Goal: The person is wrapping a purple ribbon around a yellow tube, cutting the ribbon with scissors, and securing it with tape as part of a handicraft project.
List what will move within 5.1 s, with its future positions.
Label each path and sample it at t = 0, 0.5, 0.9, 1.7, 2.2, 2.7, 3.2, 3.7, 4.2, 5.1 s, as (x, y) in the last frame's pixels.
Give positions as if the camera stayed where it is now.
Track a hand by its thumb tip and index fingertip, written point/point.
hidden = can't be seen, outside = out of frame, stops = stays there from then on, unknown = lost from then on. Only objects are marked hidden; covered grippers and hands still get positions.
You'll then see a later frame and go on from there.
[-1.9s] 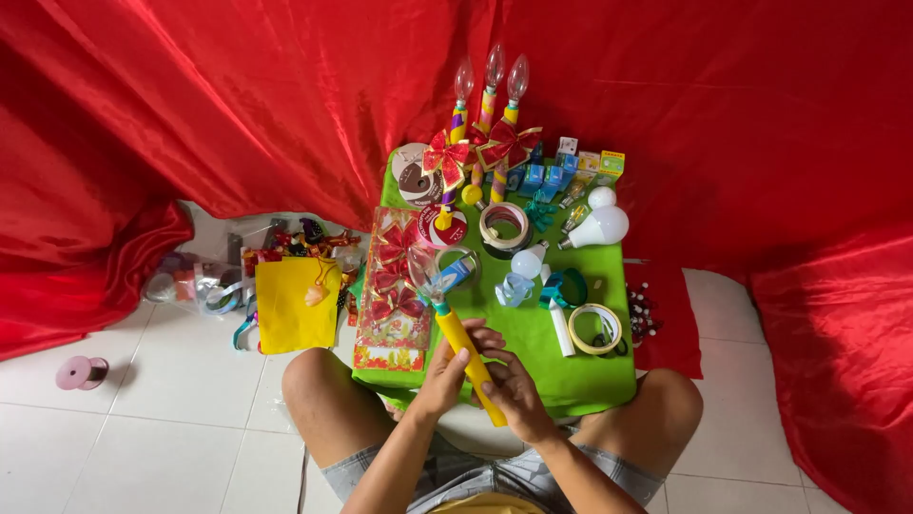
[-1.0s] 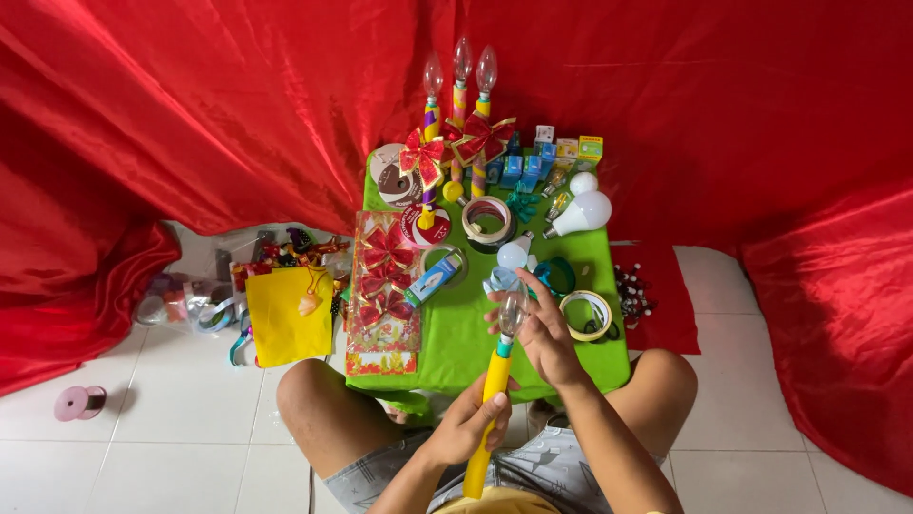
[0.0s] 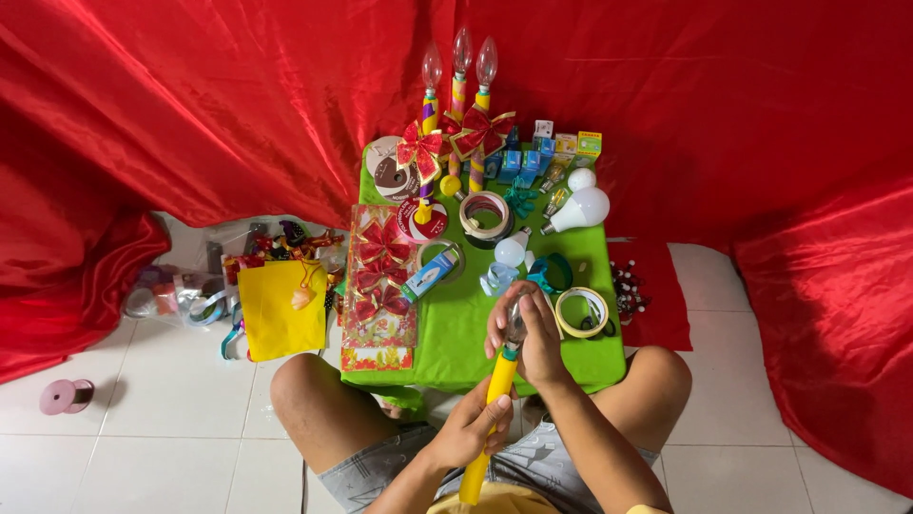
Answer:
yellow tube with candle bulb: (498, 394) (495, 395) (494, 394) (424, 331) (442, 326) (446, 326) (440, 335) (442, 336) (442, 339) (443, 331)
light blue curled ribbon: (498, 278) (498, 278) (498, 278) (498, 278) (498, 278) (498, 278) (498, 278) (485, 288) (524, 286) (506, 293)
left hand: (508, 396)/(516, 400) (506, 394)/(511, 400) (507, 391)/(510, 396) (411, 314)/(421, 299) (439, 325)/(441, 307) (441, 330)/(435, 308) (431, 327)/(427, 309) (433, 330)/(428, 310) (433, 331)/(426, 308) (444, 334)/(433, 306)
right hand: (522, 299)/(508, 301) (520, 302)/(507, 305) (518, 302)/(505, 303) (464, 389)/(460, 382) (500, 347)/(494, 326) (493, 351)/(493, 332) (499, 311)/(499, 296) (502, 301)/(496, 292) (538, 295)/(537, 259) (481, 362)/(474, 336)

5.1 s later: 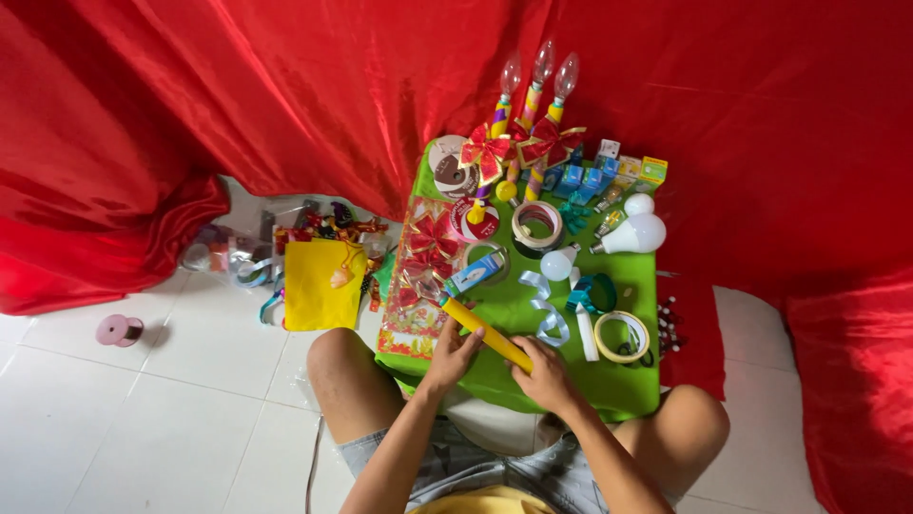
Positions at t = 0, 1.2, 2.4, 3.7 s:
yellow tube with candle bulb: (479, 328) (509, 330) (492, 329) (497, 321)
left hand: (481, 331)/(473, 303) (510, 363)/(509, 363) (482, 328)/(489, 313) (288, 341)/(316, 316)
right hand: (512, 366)/(509, 339) (552, 355)/(545, 334) (519, 367)/(508, 360) (525, 329)/(527, 302)

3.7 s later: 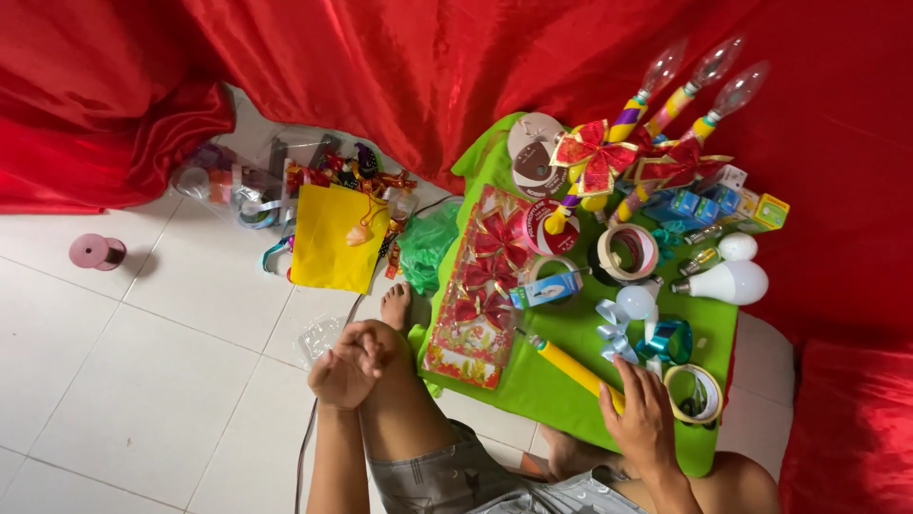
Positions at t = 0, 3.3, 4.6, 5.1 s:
golden yellow ribbon: hidden (339, 120) hidden (333, 173)
left hand: (330, 355)/(364, 327) (335, 139)/(332, 130) (336, 168)/(336, 165) (335, 182)/(328, 174)

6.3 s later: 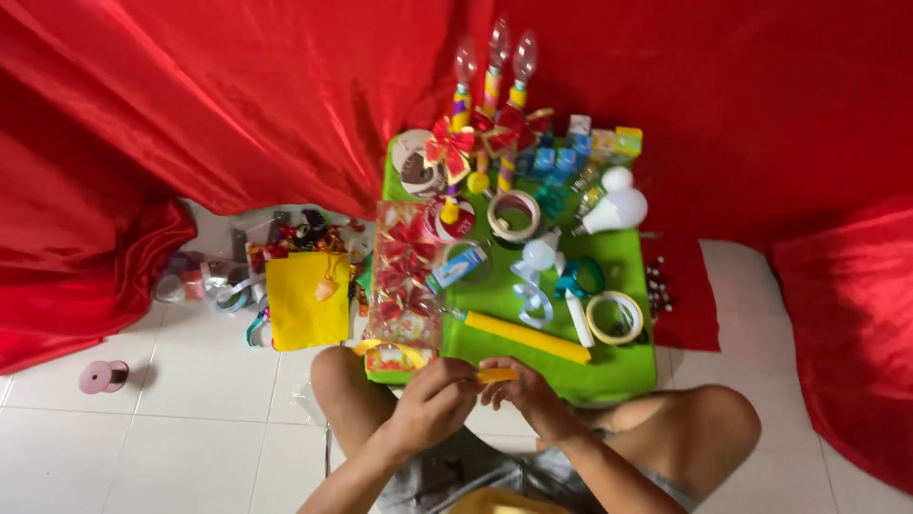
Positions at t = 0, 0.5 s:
golden yellow ribbon: (488, 376) (526, 409)
left hand: (474, 385)/(471, 390) (519, 426)/(517, 429)
right hand: (505, 386)/(481, 371) (543, 412)/(535, 389)

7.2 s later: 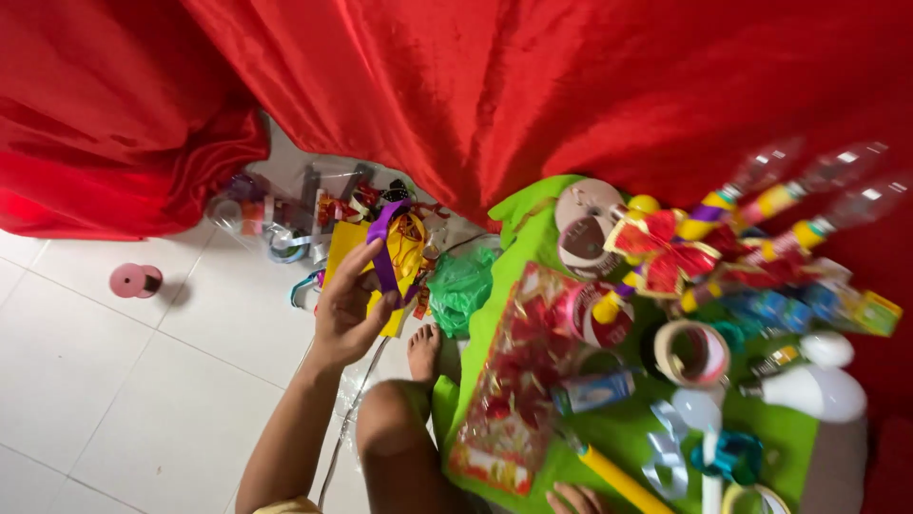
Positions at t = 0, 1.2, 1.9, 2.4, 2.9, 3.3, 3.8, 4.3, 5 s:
purple ribbon: (382, 246) outside outside outside outside stops
pale yellow tape roll: (753, 500) (753, 500) (753, 500) (753, 500) (739, 510) outside outside outside outside
left hand: (394, 295)/(381, 243) outside outside outside outside/(534, 483) outside outside outside outside
right hand: (561, 504)/(547, 492) outside outside outside outside outside outside outside outside

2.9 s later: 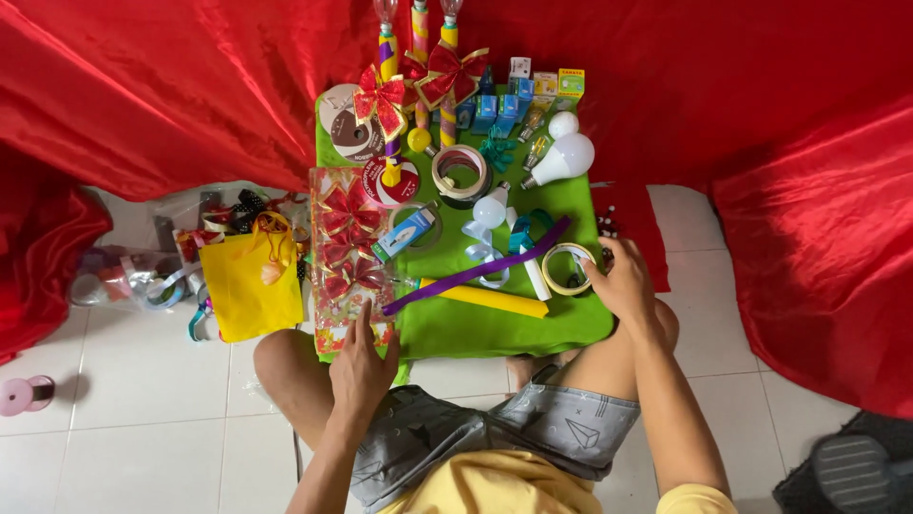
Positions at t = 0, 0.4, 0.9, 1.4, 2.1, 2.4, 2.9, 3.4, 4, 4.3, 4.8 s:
pale yellow tape roll: (569, 268) (575, 273) (494, 350) (480, 359) (489, 340) (489, 343) (488, 339) (487, 339) (493, 332) stops
left hand: (394, 333)/(367, 301) (435, 361)/(441, 353) (471, 380)/(467, 347) (448, 370)/(452, 340) (470, 370)/(466, 348) (467, 368)/(464, 353) (462, 365)/(462, 345) (441, 357)/(461, 343) (460, 360)/(458, 337) (463, 354)/(462, 346) (459, 346)/(455, 343)
right hand: (582, 264)/(602, 238) (602, 269)/(601, 264) (522, 352)/(529, 337) (505, 382)/(498, 360) (484, 381)/(488, 366) (482, 383)/(486, 369) (479, 379)/(484, 364) (477, 379)/(481, 365) (477, 368)/(482, 358) (473, 361)/(477, 355) (471, 361)/(472, 353)

